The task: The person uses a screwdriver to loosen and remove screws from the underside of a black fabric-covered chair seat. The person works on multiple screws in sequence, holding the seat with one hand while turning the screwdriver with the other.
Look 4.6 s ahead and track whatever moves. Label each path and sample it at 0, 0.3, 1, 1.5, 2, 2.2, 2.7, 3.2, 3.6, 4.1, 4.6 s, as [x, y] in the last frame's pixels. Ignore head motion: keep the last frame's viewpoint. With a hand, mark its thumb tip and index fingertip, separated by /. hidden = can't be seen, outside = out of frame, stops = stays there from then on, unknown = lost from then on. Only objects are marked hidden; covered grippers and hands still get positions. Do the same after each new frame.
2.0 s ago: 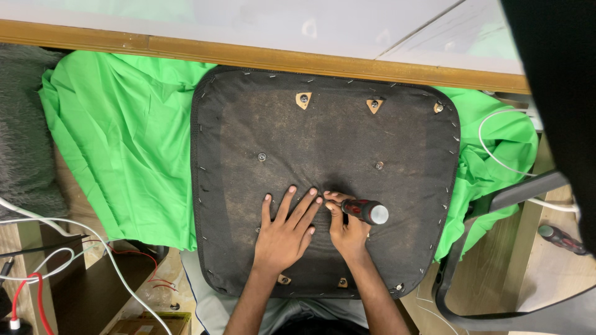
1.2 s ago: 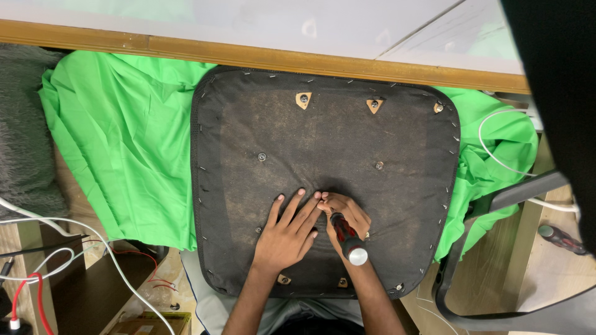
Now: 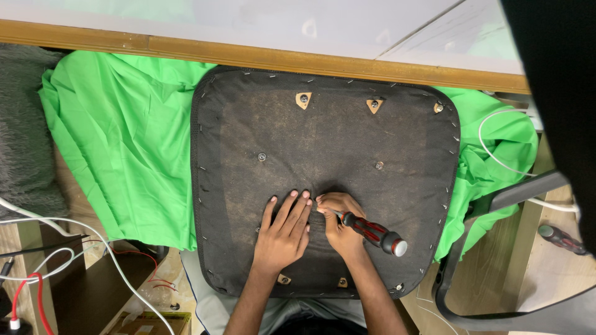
red and black screwdriver: [363, 227] [359, 220] [339, 231] [325, 238] [340, 232] [341, 232] [336, 225] [336, 228] [337, 223] [343, 220] [350, 217]
right hand: [320, 203]/[321, 203] [317, 202]/[318, 203] [308, 204]/[309, 204] [304, 208]/[304, 201] [317, 209]/[312, 191] [318, 208]/[311, 194] [313, 207]/[309, 204] [316, 208]/[312, 205] [316, 208]/[312, 202] [315, 207]/[315, 202] [320, 206]/[316, 204]

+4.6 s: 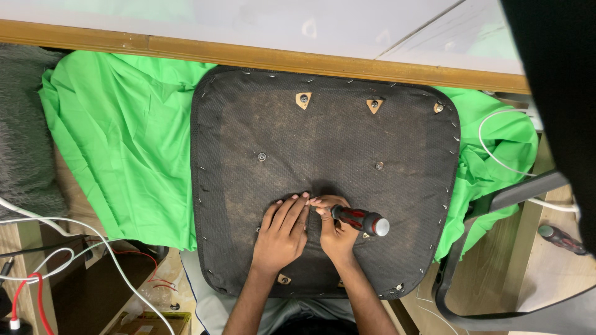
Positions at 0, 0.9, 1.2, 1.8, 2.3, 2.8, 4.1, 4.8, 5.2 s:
red and black screwdriver: [350, 217] [352, 228] [355, 226] [352, 227] [353, 230] [349, 229] [345, 215] [324, 229] [327, 229]
left hand: [303, 225]/[305, 205] [301, 226]/[307, 202] [301, 225]/[306, 202] [302, 225]/[307, 203] [303, 225]/[308, 204] [302, 226]/[308, 203] [311, 227]/[310, 208] stops

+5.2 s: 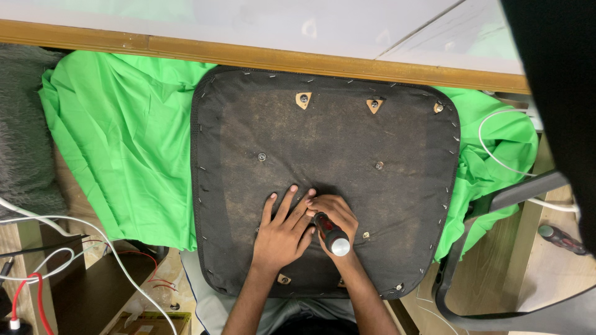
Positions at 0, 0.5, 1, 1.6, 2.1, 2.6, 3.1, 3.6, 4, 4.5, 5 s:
red and black screwdriver: [327, 229] [325, 223] [341, 212] [361, 220] [360, 215] [363, 220] [362, 222] [360, 225] [364, 222] [373, 239] [437, 215]
left hand: [315, 226]/[310, 209] [314, 227]/[309, 210] [314, 225]/[310, 209] [307, 225]/[313, 202] [308, 224]/[313, 201] [306, 227]/[311, 204] [306, 226]/[311, 203] [307, 225]/[312, 203] [311, 226]/[312, 202] [300, 224]/[304, 203] [285, 213]/[272, 180]
right hand: [312, 211]/[310, 205] [312, 212]/[309, 204] [314, 207]/[315, 205] [327, 200]/[325, 200] [327, 199]/[325, 198] [327, 200]/[325, 199] [327, 200]/[324, 201] [326, 202]/[323, 203] [326, 202]/[326, 200] [335, 208]/[337, 204] [394, 177]/[401, 177]

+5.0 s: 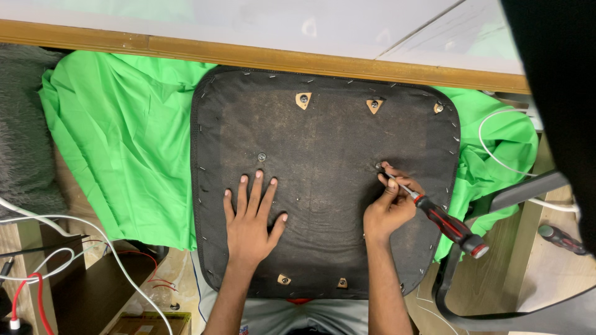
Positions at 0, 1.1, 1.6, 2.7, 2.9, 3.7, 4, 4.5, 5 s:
red and black screwdriver: [437, 215] [439, 202] [422, 201] [432, 189] [419, 181] [433, 185] [425, 177] [436, 186] [438, 186]
right hand: [393, 177]/[401, 177] [394, 169]/[400, 170] [388, 168]/[386, 171] [387, 168]/[388, 161] [384, 166]/[381, 164] [391, 168]/[386, 163] [385, 166]/[386, 163] [394, 169]/[392, 164] [390, 169]/[392, 166]

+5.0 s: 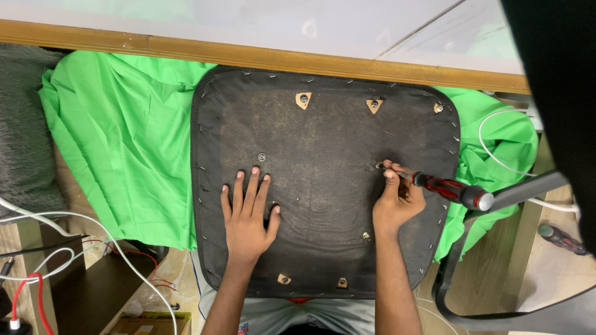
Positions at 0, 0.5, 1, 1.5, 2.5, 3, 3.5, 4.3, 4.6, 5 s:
red and black screwdriver: [439, 186] [428, 187] [425, 182] [424, 184] [441, 183] [427, 185] [428, 188] [431, 182] [440, 182] [434, 182]

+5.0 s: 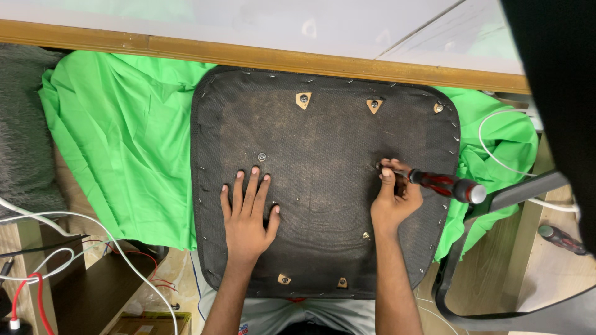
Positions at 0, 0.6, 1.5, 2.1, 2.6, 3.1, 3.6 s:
red and black screwdriver: [434, 181] [423, 184] [443, 183] [443, 178] [447, 185] [428, 185] [435, 188]

